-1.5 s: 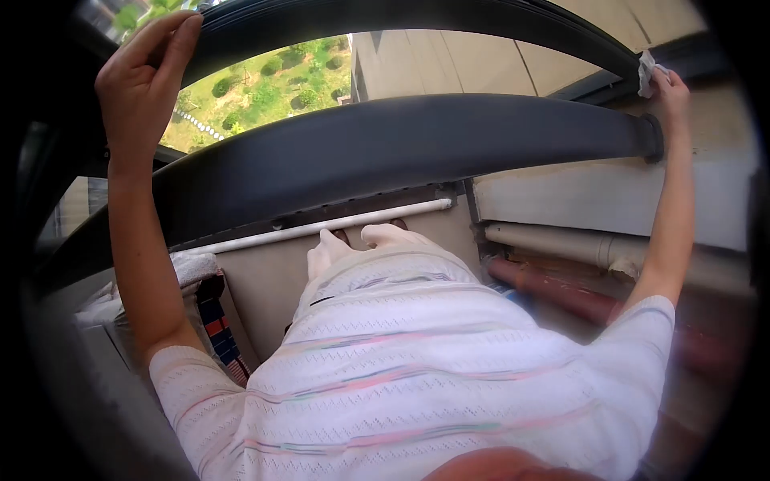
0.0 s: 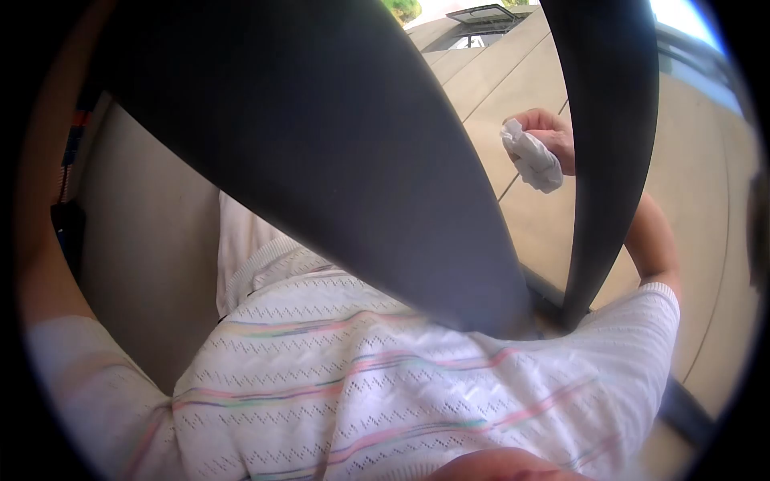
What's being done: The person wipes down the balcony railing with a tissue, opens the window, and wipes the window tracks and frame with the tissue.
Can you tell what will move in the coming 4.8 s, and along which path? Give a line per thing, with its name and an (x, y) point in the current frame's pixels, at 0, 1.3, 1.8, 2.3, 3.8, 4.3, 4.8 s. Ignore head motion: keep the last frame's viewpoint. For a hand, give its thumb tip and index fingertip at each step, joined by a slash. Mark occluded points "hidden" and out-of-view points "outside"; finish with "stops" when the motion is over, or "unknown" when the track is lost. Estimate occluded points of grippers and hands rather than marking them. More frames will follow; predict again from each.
crumpled white tissue: (533, 158) hidden (680, 191) (695, 229) (96, 238) (108, 271) (116, 308)

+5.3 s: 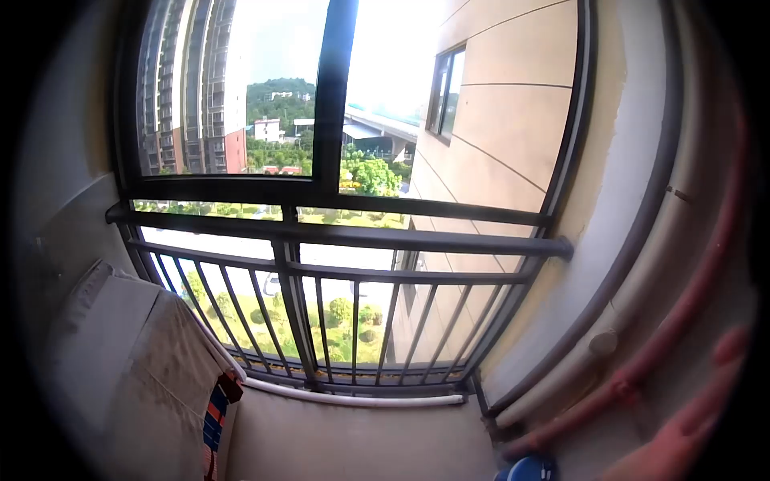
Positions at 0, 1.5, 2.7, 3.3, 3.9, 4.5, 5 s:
crumpled white tissue: hidden (322, 434) (417, 409) (462, 391) (462, 378) (463, 370) (462, 371)
left hand: outside/(251, 480) (317, 434)/(315, 431) (414, 413)/(416, 407) (425, 366)/(426, 363) (430, 347)/(433, 343) stops
right hand: (701, 378)/(697, 358) (454, 460)/(452, 464) (417, 408)/(418, 411) (465, 391)/(467, 390) (460, 383)/(461, 381) stops

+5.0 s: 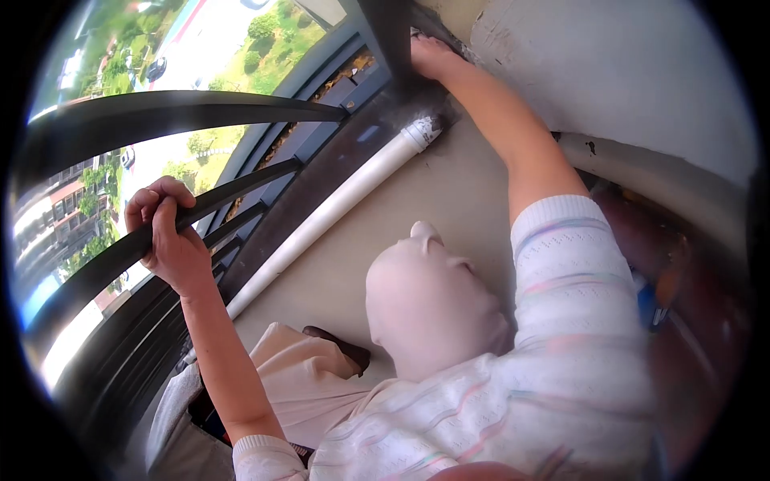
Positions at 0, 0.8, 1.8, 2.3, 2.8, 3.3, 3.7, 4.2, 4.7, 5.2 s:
crumpled white tissue: (415, 34) (424, 62) (418, 57) (400, 90) (347, 105) (385, 29) (310, 82) (317, 77) (324, 71) (304, 90)
right hand: (415, 60)/(412, 55) (431, 62)/(428, 61) (415, 52)/(418, 49) (396, 77)/(398, 76) (344, 101)/(349, 98) (354, 50)/(364, 37) (322, 87)/(317, 83) (352, 66)/(354, 53) (338, 82)/(321, 75) (322, 98)/(302, 93)

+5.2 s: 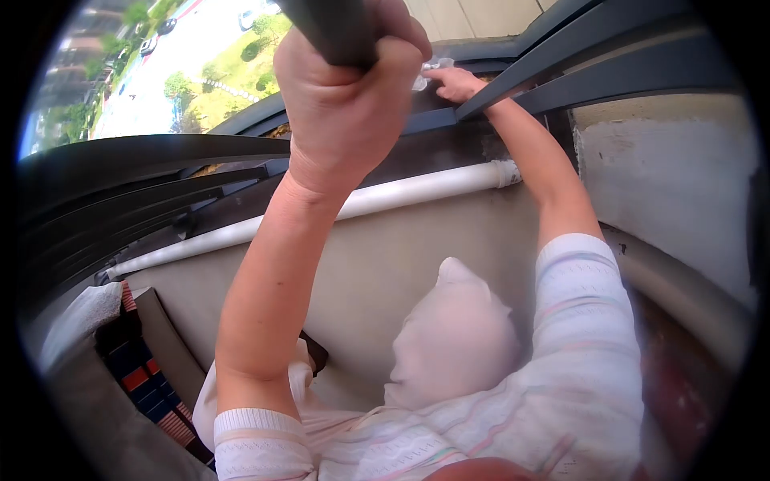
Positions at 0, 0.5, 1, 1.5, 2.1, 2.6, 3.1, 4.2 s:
crumpled white tissue: (431, 71) (515, 53) (522, 57) hidden hidden (427, 82) (331, 109) (388, 76)
left hand: (394, 47)/(401, 33) (401, 44)/(405, 29) (401, 46)/(401, 33) (388, 58)/(396, 61) (307, 213)/(307, 195) (278, 214)/(270, 205) stops
right hand: (444, 89)/(424, 72) (497, 62)/(505, 60) (490, 60)/(518, 57) (429, 81)/(413, 65) (410, 122)/(406, 116) (398, 84)/(399, 76) (334, 122)/(331, 116) (392, 87)/(392, 74)

